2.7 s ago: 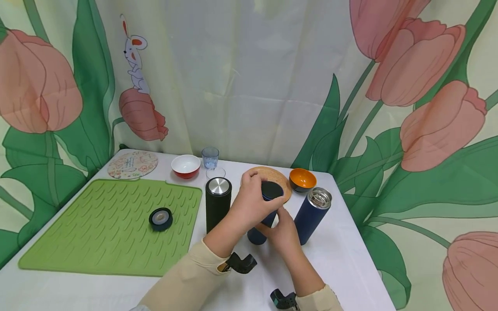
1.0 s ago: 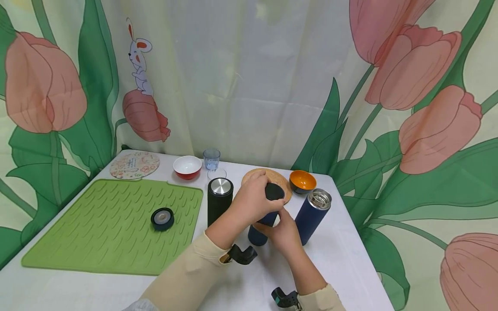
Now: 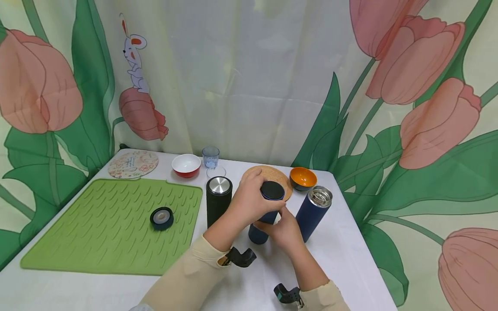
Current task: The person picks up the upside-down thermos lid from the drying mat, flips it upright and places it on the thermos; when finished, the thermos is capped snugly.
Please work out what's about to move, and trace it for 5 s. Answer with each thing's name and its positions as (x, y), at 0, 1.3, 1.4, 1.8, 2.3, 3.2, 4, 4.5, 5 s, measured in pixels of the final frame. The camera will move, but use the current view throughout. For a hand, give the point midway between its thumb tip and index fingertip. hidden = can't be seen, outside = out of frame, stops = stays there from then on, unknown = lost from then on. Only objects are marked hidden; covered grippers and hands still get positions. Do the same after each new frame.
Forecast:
navy thermos lid with steel top: (162, 218) (162, 218) (162, 218) (163, 218) (165, 218) (190, 249) (248, 248) (254, 248) (255, 246)
left hand: (279, 193) (200, 212) (187, 210) (160, 218) (164, 221) (196, 252) (252, 257) (259, 254) (254, 249)
right hand: (267, 210) (269, 255) (268, 260) (275, 257) (268, 259) (268, 244) (257, 248) (253, 250) (258, 246)

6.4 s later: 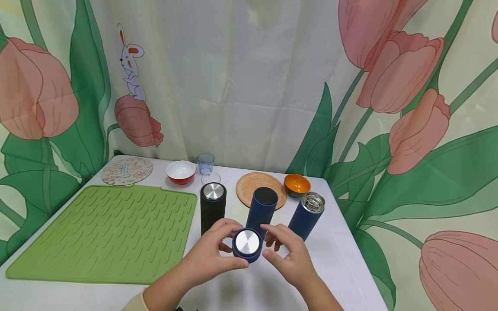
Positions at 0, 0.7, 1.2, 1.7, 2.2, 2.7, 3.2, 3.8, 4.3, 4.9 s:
navy thermos lid with steel top: (247, 244) (250, 247) (248, 246) (247, 248) (259, 250) (295, 244) (318, 206) (317, 201) stops
left hand: (251, 250) (257, 250) (254, 250) (253, 251) (266, 255) (302, 250) (324, 209) (323, 202) stops
right hand: (263, 237) (256, 249) (268, 243) (323, 210) (308, 218) (311, 222) (312, 222) (311, 220) stops

